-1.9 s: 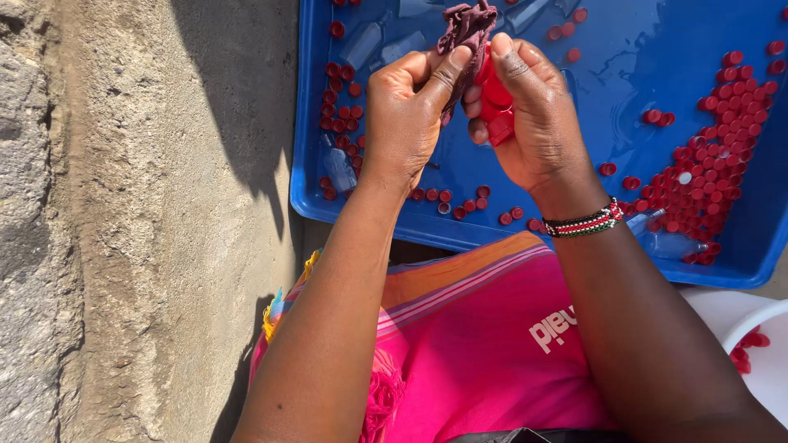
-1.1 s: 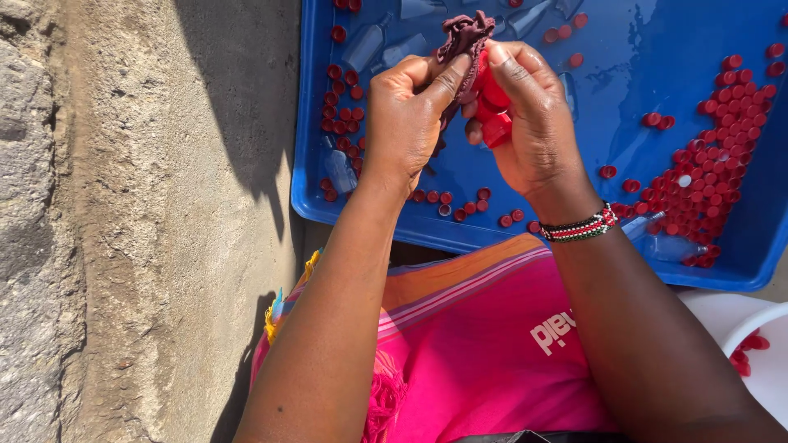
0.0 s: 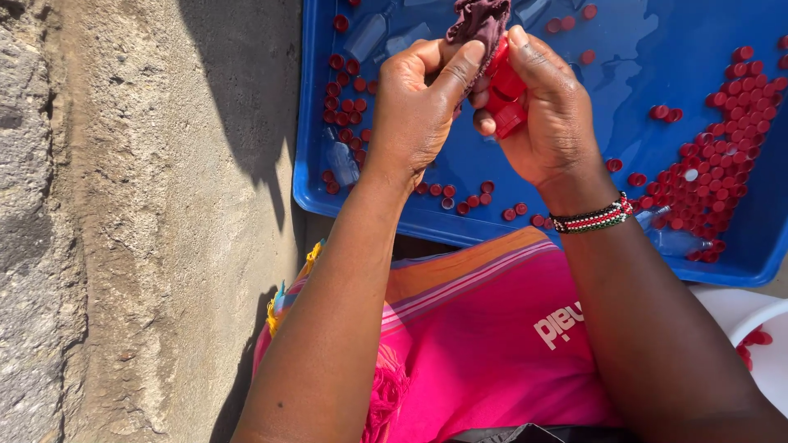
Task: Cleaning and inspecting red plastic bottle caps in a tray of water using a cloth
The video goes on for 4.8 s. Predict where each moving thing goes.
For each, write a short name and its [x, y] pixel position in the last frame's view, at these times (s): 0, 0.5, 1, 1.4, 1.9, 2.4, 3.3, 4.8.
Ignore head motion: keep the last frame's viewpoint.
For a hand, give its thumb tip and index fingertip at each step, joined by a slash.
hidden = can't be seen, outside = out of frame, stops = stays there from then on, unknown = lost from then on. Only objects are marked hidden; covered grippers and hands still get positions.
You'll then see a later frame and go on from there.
maroon cloth: [479, 27] [471, 34] [471, 32] [481, 31] [455, 61] [475, 31] [475, 29] [466, 41]
handful of red bottle caps: [507, 98] [503, 102] [502, 103] [505, 104] [519, 105] [503, 113] [499, 109] [534, 100]
red bottle cap: [500, 53] [488, 57] [494, 54] [500, 66] [480, 56] hidden hidden hidden
left hand: [476, 45]/[484, 71] [460, 37]/[472, 76] [476, 46]/[482, 69] [481, 49]/[492, 70] [453, 47]/[475, 45] [483, 59]/[482, 53] [483, 44]/[478, 82] [469, 40]/[478, 33]
right hand: [512, 38]/[486, 46] [506, 40]/[483, 50] [511, 34]/[481, 53] [510, 38]/[486, 52] [497, 46]/[480, 27] [488, 50]/[478, 61] [494, 54]/[486, 72] [521, 41]/[505, 41]

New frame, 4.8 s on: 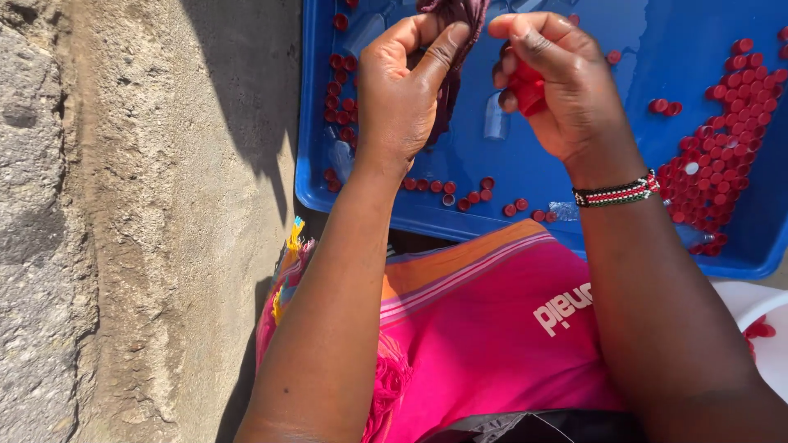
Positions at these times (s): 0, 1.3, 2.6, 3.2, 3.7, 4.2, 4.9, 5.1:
maroon cloth: [458, 31] [364, 73] [450, 78] [429, 64] [411, 70] [370, 60] [386, 73] [399, 71]
red bottle cap: hidden [384, 58] hidden hidden [436, 79] [395, 65] [412, 81] [426, 79]
left hand: [460, 29]/[470, 23] [368, 84]/[381, 59] [446, 95]/[456, 113] [428, 87]/[432, 90] [410, 89]/[417, 104] [370, 77]/[376, 95] [386, 93]/[395, 116] [398, 89]/[408, 106]
right hand: [513, 30]/[498, 31] [422, 164]/[450, 163] [448, 49]/[455, 41] [454, 57]/[457, 38] [438, 52]/[416, 33] outside [557, 12]/outside [527, 98]/[528, 88]

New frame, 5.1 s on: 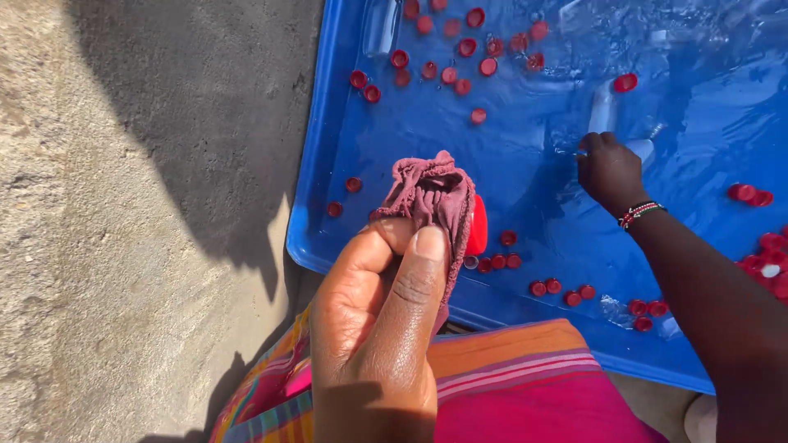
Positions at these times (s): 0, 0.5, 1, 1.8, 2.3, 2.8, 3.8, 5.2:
maroon cloth: [433, 203] [465, 230] [485, 241] [531, 302] [503, 283] [496, 255] [484, 201] [471, 216]
handful of red bottle caps: hidden hidden hidden hidden hidden hidden [679, 378] [557, 321]
red bottle cap: [477, 225] [499, 247] [525, 264] [579, 342] [548, 332] [578, 321] [664, 291] hidden
small clear bottle: [379, 25] [379, 25] [379, 25] [379, 25] [381, 99] [388, 144] [545, 297] [545, 297]
left hand: [429, 235]/[441, 260] [457, 254]/[467, 289] [483, 272]/[500, 285] [529, 299]/[535, 303] [500, 352]/[496, 348] unknown
right hand: [582, 157]/[584, 147] [643, 96]/[648, 69] [616, 148]/[652, 149] [590, 92]/[608, 95] [376, 108]/[406, 119] [409, 168]/[427, 162] [711, 303]/[669, 270] [517, 265]/[514, 239]

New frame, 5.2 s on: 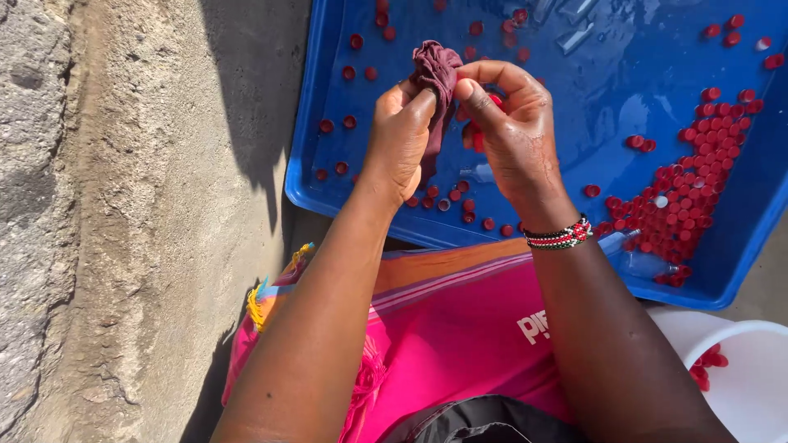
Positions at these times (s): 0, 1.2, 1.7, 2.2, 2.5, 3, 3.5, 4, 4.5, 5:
maroon cloth: [435, 80] [415, 76] [421, 81] [413, 94] [414, 92] [428, 90] [424, 77] [455, 97] [444, 100] [418, 88]
handful of red bottle caps: [483, 123] [473, 118] [475, 117] [480, 115] [478, 120] [476, 149] [501, 129] [500, 115] [505, 126] [482, 119]
left hand: [444, 84]/[457, 71] [415, 81]/[422, 86] [430, 92]/[440, 92] [420, 111]/[412, 118] [424, 104]/[407, 119] [422, 105]/[405, 120] [425, 92]/[429, 101] [452, 102]/[462, 119] [455, 103]/[455, 115] [433, 97]/[437, 84]
right hand: [458, 82]/[458, 80] [427, 98]/[448, 56] [434, 98]/[439, 71] [428, 118]/[433, 74] [436, 109]/[438, 79] [455, 88]/[451, 140] [518, 56]/[479, 78] [531, 54]/[494, 42] [525, 53]/[503, 54] [454, 98]/[445, 66]

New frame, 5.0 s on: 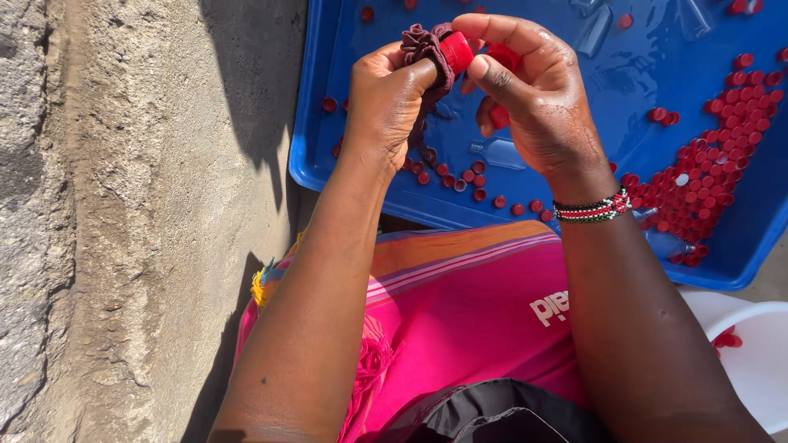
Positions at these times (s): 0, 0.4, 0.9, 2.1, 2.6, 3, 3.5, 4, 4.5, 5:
maroon cloth: [427, 54] [433, 59] [453, 67] [444, 61] [434, 47] [420, 61] [449, 56] [448, 50] [433, 55] [474, 45]
handful of red bottle caps: [500, 86] [498, 95] [503, 111] [486, 114] [490, 106] [502, 72] [498, 107] [509, 92] [508, 75] [574, 78]
left hand: [444, 64]/[449, 50] [447, 69]/[424, 93] [456, 69]/[460, 69] [449, 78]/[447, 75] [443, 62]/[440, 75] [438, 59]/[441, 59] [454, 72]/[453, 74] [460, 54]/[466, 62] [446, 73]/[444, 80] [474, 48]/[460, 77]
right hand: [469, 63]/[459, 27] [465, 61]/[453, 58] [470, 56]/[478, 103] [465, 50]/[457, 101] [462, 55]/[455, 72] [452, 69]/[448, 41] [478, 39]/[468, 84] [490, 43]/[480, 43] [466, 59]/[460, 32] [576, 8]/outside

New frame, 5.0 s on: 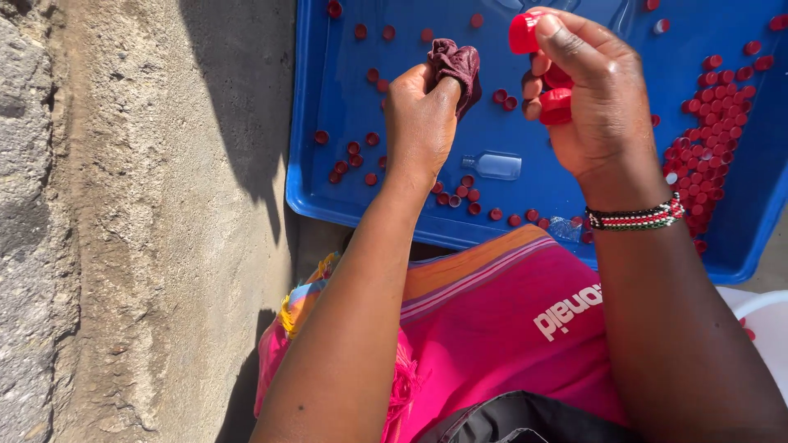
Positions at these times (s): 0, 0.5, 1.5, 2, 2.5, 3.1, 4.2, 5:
maroon cloth: [457, 69] [472, 71] [470, 83] [467, 79] [450, 80] [444, 76] [446, 70] [435, 73]
handful of red bottle caps: [554, 92] [533, 110] [496, 143] [512, 120] [520, 117] hidden hidden hidden
left hand: [458, 72]/[446, 99] [475, 78]/[469, 103] [474, 94]/[472, 111] [468, 97]/[487, 86] [454, 90]/[470, 67] [451, 95]/[470, 72] [448, 76]/[461, 76] [448, 75]/[453, 86]
right hand: [548, 30]/[535, 18] [772, 211]/[764, 210] [502, 53]/[495, 94] [498, 46]/[484, 67] [474, 93]/[470, 48] [457, 98]/[470, 51] [450, 94]/[456, 44] [446, 85]/[456, 52]

